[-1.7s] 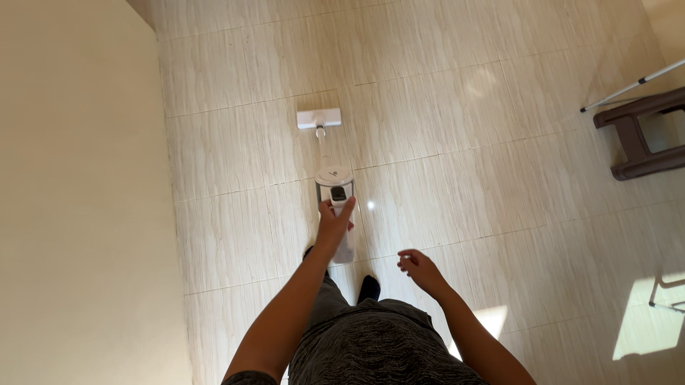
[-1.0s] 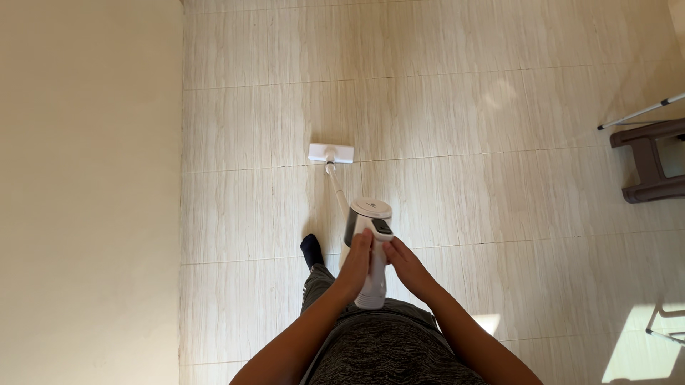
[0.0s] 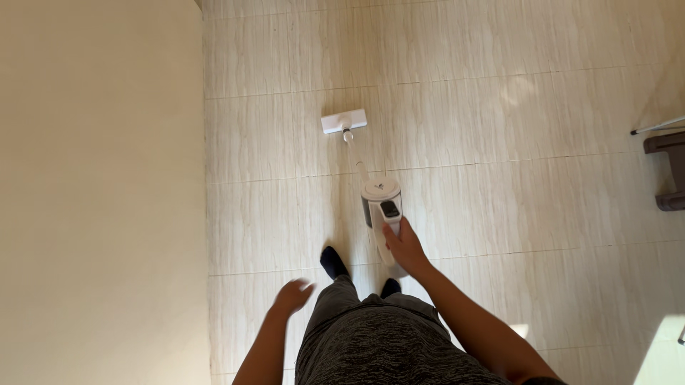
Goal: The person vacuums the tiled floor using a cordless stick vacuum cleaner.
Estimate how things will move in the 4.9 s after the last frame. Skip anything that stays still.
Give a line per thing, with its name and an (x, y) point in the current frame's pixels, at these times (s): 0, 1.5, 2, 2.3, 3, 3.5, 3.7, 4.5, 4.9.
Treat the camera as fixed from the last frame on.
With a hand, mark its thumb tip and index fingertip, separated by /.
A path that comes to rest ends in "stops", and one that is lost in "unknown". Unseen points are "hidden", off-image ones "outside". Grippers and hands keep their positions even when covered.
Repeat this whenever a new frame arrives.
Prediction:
white cordless stick vacuum: (380, 190) (383, 194) (386, 189) (390, 178) (390, 158) (396, 151) (396, 150) (382, 152) (385, 154)
left hand: (315, 282)/(306, 279) (280, 276)/(277, 276) (285, 258)/(281, 256) (286, 265)/(281, 264) (291, 253)/(287, 251) (289, 262)/(284, 261) (291, 261)/(286, 260) (283, 266)/(281, 265) (281, 277)/(279, 278)
right hand: (384, 226)/(385, 222) (387, 233)/(398, 223) (390, 225)/(401, 217) (393, 212)/(402, 209) (392, 190)/(401, 188) (399, 179)/(404, 181) (398, 177)/(406, 181) (385, 178)/(393, 180) (387, 176)/(393, 181)

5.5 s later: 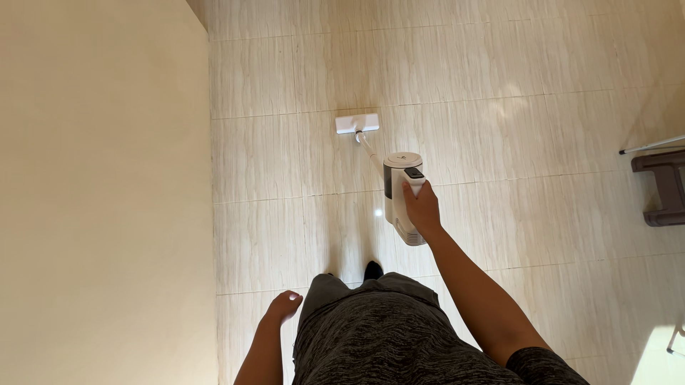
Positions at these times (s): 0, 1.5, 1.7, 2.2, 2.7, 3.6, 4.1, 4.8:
white cordless stick vacuum: (401, 164) (410, 220) (408, 219) (397, 175) (415, 129) (403, 104) (366, 85) (341, 72)
left hand: (303, 295)/(298, 295) (292, 278)/(289, 275) (290, 275)/(286, 272) (287, 266)/(283, 265) (323, 238)/(317, 240) (341, 201)/(335, 203) (317, 197)/(315, 200) (314, 196)/(309, 201)
right hand: (404, 182)/(412, 184) (414, 249)/(428, 249) (410, 245)/(422, 248) (398, 199)/(408, 206) (423, 150)/(431, 152) (430, 124)/(427, 116) (393, 100)/(390, 94) (365, 91)/(365, 82)

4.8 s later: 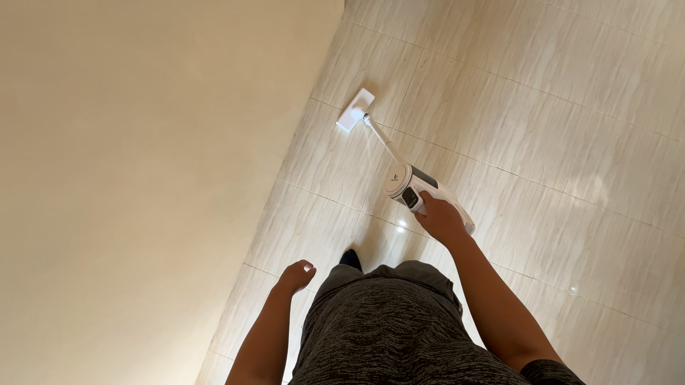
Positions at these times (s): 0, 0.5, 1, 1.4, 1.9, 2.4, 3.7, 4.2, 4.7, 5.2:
white cordless stick vacuum: (398, 179) (395, 181) (374, 212) (365, 235) (368, 238) (376, 268) (403, 268) (403, 239) (414, 220) (424, 204)
left hand: (315, 270)/(310, 267) (312, 268)/(308, 265) (284, 268)/(282, 265) (282, 269)/(280, 264) (278, 272)/(275, 268) (291, 283)/(289, 277) (293, 269)/(291, 264) (297, 259)/(293, 253) (299, 257)/(293, 251) (323, 251)/(315, 247)
right hand: (412, 212)/(419, 199) (409, 215)/(417, 204) (385, 252)/(394, 239) (370, 277)/(384, 265) (369, 279)/(387, 269) (379, 311)/(394, 302) (396, 300)/(401, 306) (395, 272)/(403, 278) (408, 253)/(419, 254) (426, 238)/(436, 231)

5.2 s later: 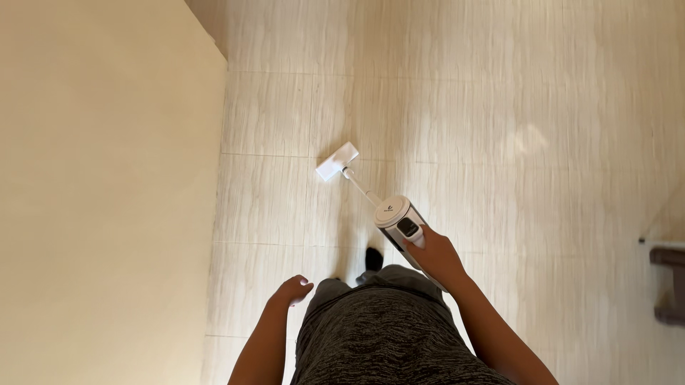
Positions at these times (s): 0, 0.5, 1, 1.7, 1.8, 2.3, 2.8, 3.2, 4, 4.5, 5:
white cordless stick vacuum: (392, 211) (396, 180) (383, 170) (355, 175) (354, 179) (371, 164) (409, 138) (405, 143) (351, 124) (337, 116) (339, 110)
left hand: (313, 282)/(304, 281) (340, 253)/(332, 251) (328, 257)/(322, 258) (310, 249)/(305, 247) (310, 246)/(305, 245) (337, 232)/(332, 233) (376, 238)/(370, 239) (374, 242)/(368, 241) (361, 239)/(355, 240) (365, 234)/(359, 236) (369, 234)/(362, 236)
right hand: (404, 242)/(410, 232) (418, 209)/(422, 198) (407, 197)/(409, 184) (381, 200)/(386, 186) (379, 202)/(384, 188) (398, 184)/(398, 170) (438, 154)/(434, 138) (435, 163)/(435, 150) (380, 139)/(381, 128) (364, 132)/(366, 122) (364, 127)/(368, 121)

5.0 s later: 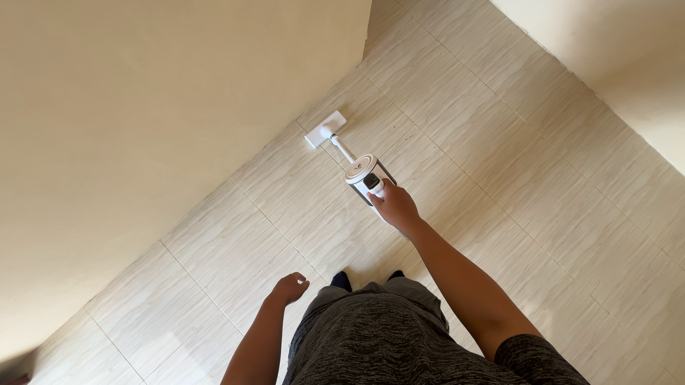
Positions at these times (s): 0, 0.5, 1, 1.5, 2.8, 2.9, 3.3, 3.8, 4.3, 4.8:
white cordless stick vacuum: (362, 168) (362, 167) (369, 191) (367, 200) (330, 175) (329, 174) (322, 187) (323, 207) (323, 223) (327, 231)
left hand: (309, 283)/(303, 280) (314, 287)/(308, 284) (376, 245)/(375, 237) (380, 250)/(369, 235) (343, 201)/(334, 195) (342, 201)/(334, 194) (338, 216)/(327, 213) (338, 236)/(328, 237) (336, 256)/(329, 253) (337, 266)/(336, 268)
right hand: (370, 195)/(377, 193) (367, 193)/(377, 192) (373, 218)/(379, 215) (364, 228)/(374, 235) (395, 250)/(396, 247) (396, 251)/(396, 249) (395, 261)/(395, 260) (395, 275)/(394, 271) (401, 290)/(400, 285) (410, 292)/(411, 289)

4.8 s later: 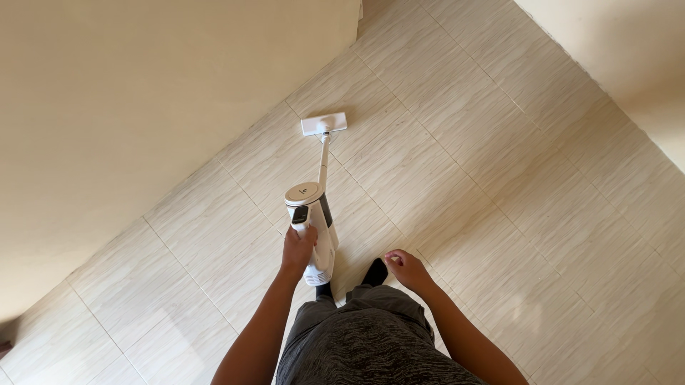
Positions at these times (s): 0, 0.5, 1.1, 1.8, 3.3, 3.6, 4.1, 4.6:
white cordless stick vacuum: (305, 195) (311, 194) (305, 180) (299, 182) (311, 167) (319, 167) (325, 169) (324, 171)
left hand: (313, 229)/(313, 232) (317, 232)/(317, 235) (310, 217)/(308, 219) (303, 220)/(303, 219) (326, 189)/(323, 201) (337, 192)/(334, 205) (343, 196)/(339, 206) (340, 194)/(340, 206)
right hand: (386, 261)/(388, 258) (383, 257)/(384, 255) (372, 255)/(374, 253) (362, 260)/(364, 258) (407, 248)/(410, 247) (406, 242)/(408, 241) (404, 241)/(405, 240) (375, 219)/(376, 214)

